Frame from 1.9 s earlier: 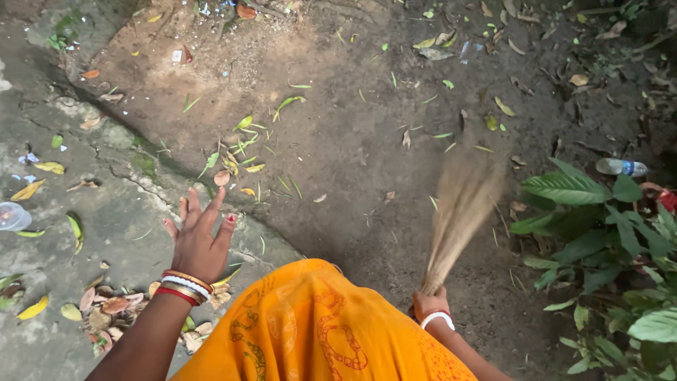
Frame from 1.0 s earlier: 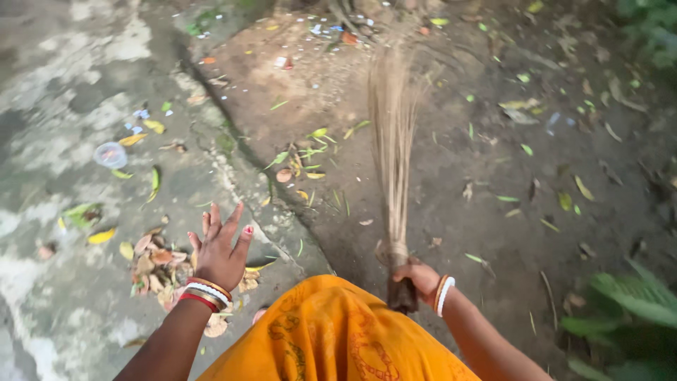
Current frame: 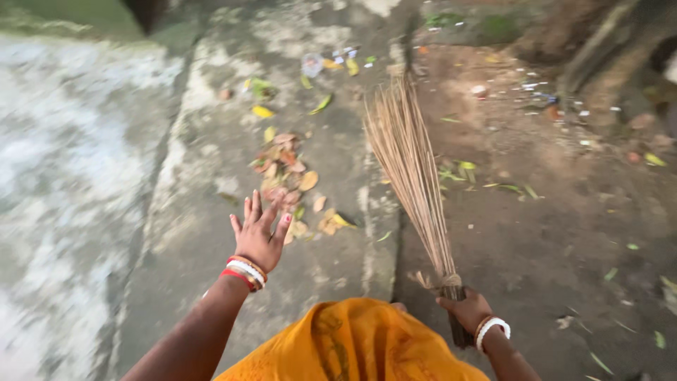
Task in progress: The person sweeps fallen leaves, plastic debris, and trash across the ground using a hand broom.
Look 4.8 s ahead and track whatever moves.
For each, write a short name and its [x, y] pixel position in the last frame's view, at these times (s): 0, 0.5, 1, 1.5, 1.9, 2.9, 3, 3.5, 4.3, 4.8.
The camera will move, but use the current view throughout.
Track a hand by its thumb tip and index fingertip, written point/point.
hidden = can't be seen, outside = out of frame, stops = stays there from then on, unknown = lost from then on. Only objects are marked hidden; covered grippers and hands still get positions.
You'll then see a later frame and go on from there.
straw hand broom: [421, 201] [235, 239] [210, 333] [328, 272] [345, 255] [272, 251] [294, 243] [298, 237] [169, 305] [275, 220]
pile of dry leaves: [284, 175] [284, 175] [284, 175] [284, 175] [242, 185] [264, 180] [268, 174] [277, 174] [263, 182] [262, 177]
left hand: [287, 220]/[280, 195] [138, 309]/[126, 285] [120, 332]/[106, 308] [156, 314]/[145, 289] [171, 298]/[162, 273] [102, 345]/[87, 323] [108, 338]/[94, 316] [146, 301]/[134, 277] [65, 366]/[45, 344] [55, 359]/[36, 338]
right hand: [440, 300]/[451, 301] [315, 332]/[328, 317] [280, 342]/[288, 323] [384, 329]/[396, 323] [383, 351]/[404, 348] [317, 291]/[320, 274] [334, 288]/[341, 272] [335, 323]/[350, 302] [232, 301]/[229, 287] [297, 265]/[308, 255]

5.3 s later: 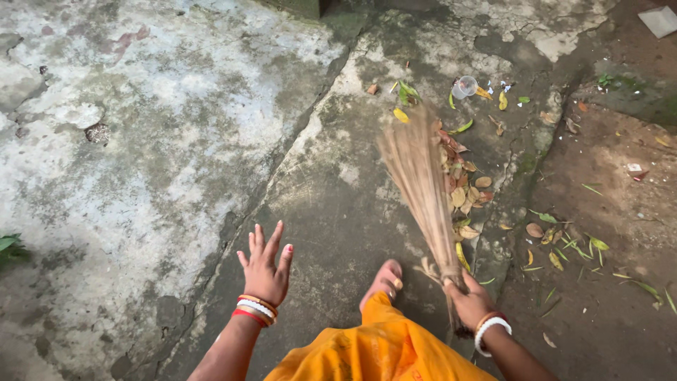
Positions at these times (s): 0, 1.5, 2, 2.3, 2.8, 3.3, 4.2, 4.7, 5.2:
straw hand broom: [429, 206] [475, 124] [372, 46] [342, 53] [419, 96] [428, 92] [415, 100] [416, 47] [408, 33]
clump of green leaves: [406, 93] [424, 80] [416, 70] [416, 70] [446, 74] [477, 121] stops
left hand: [290, 247]/[280, 223] [359, 73]/[350, 57] [315, 22]/[311, 7] [294, 1]/outside outside [338, 3]/outside [337, 15]/[341, 3] [348, 8]/outside outside
right hand: [446, 280]/[454, 267] [501, 185]/[508, 183] [402, 95]/[411, 84] [370, 87]/[375, 81] [418, 129]/[426, 137] [417, 138]/[434, 144] [406, 138]/[419, 140] [402, 104]/[422, 110] [398, 84]/[418, 89]

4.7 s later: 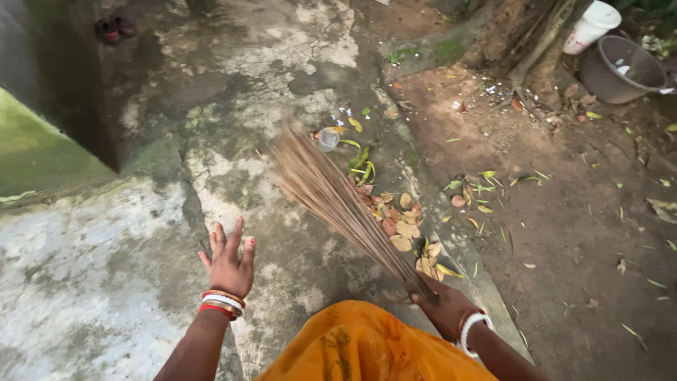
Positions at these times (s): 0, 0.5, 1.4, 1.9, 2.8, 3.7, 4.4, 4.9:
straw hand broom: [351, 215] [330, 207] [280, 149] [337, 147] [240, 122] [331, 143] [295, 96] [285, 70]
left hand: [253, 242]/[241, 219] [219, 245]/[204, 222] [180, 160]/[159, 144] [207, 118]/[194, 99] [191, 79]/[191, 63] [202, 73]/[205, 58] [161, 59]/[162, 43] [164, 32]/[163, 15]
right hand: [415, 297]/[422, 274] [387, 277]/[393, 253] [321, 171]/[322, 167] [378, 187]/[382, 186] [281, 166]/[288, 154] [325, 201]/[346, 204] [293, 147]/[314, 150] [292, 114]/[306, 115]

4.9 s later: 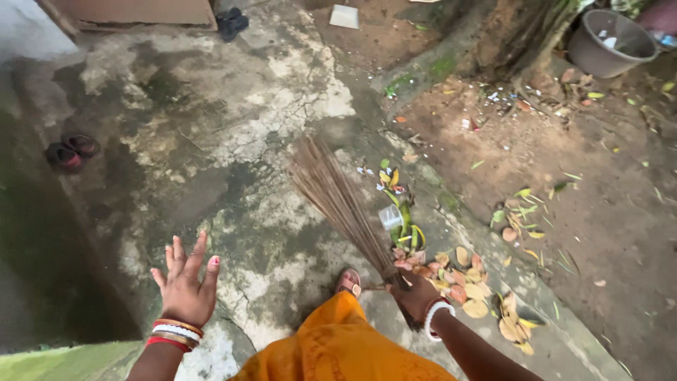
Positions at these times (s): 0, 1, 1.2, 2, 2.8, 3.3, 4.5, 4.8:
straw hand broom: [351, 220] [404, 177] [366, 150] [338, 132] [362, 72] [407, 83] [393, 46] [362, 45]
left hand: [217, 261]/[204, 233] [273, 103]/[268, 84] [260, 71]/[260, 53] [176, 38]/[179, 21] outside outside outside outside
right hand: [389, 286]/[396, 271] [423, 238]/[435, 234] [382, 211]/[394, 208] [338, 165]/[343, 174] [363, 101]/[369, 112] [403, 99]/[394, 106] [365, 58]/[361, 71] [349, 58]/[345, 72]

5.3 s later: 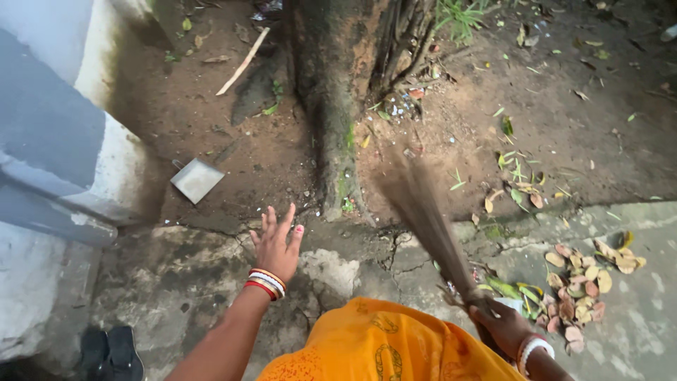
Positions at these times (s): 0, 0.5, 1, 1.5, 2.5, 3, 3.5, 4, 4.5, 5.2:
straw hand broom: [436, 238] [398, 253] [432, 226] [412, 242] [387, 251] [451, 225] [332, 246] [300, 269] [431, 245] [373, 244]
left hand: [301, 229]/[293, 205] [283, 232]/[273, 207] [296, 227]/[287, 203] [282, 229]/[271, 206] [289, 241]/[277, 222] [276, 253]/[264, 235] [230, 283]/[213, 269] [199, 341]/[178, 327] [266, 256]/[254, 236] [286, 242]/[277, 220]
right hand: [472, 309]/[478, 303] [440, 295]/[444, 292] [463, 277]/[467, 272] [440, 280]/[446, 281] [439, 285]/[445, 279] [461, 259]/[468, 248] [409, 276]/[408, 256] [356, 278]/[365, 275] [470, 295]/[475, 293] [415, 280]/[419, 280]

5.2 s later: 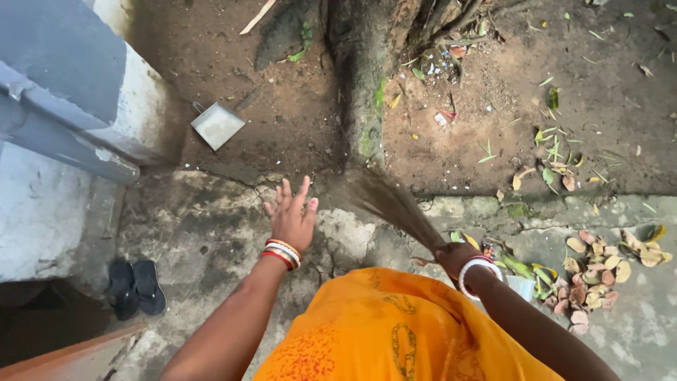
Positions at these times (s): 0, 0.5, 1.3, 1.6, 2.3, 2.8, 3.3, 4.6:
straw hand broom: [400, 212] [456, 206] [489, 222] [449, 247] [480, 244] [540, 255] [601, 243] [607, 334]
left hand: [315, 202]/[307, 177] [323, 200]/[316, 175] [335, 203]/[330, 179] [354, 200]/[350, 175] [368, 202]/[368, 177] [413, 204]/[414, 177] [522, 201]/[527, 172] [560, 137]/[579, 129]
right hand: [440, 253]/[443, 252] [488, 279]/[495, 273] [507, 292]/[510, 289] [498, 306]/[501, 303] [517, 319]/[521, 311] [554, 321]/[555, 317] [588, 334]/[596, 334] [535, 336]/[521, 340]

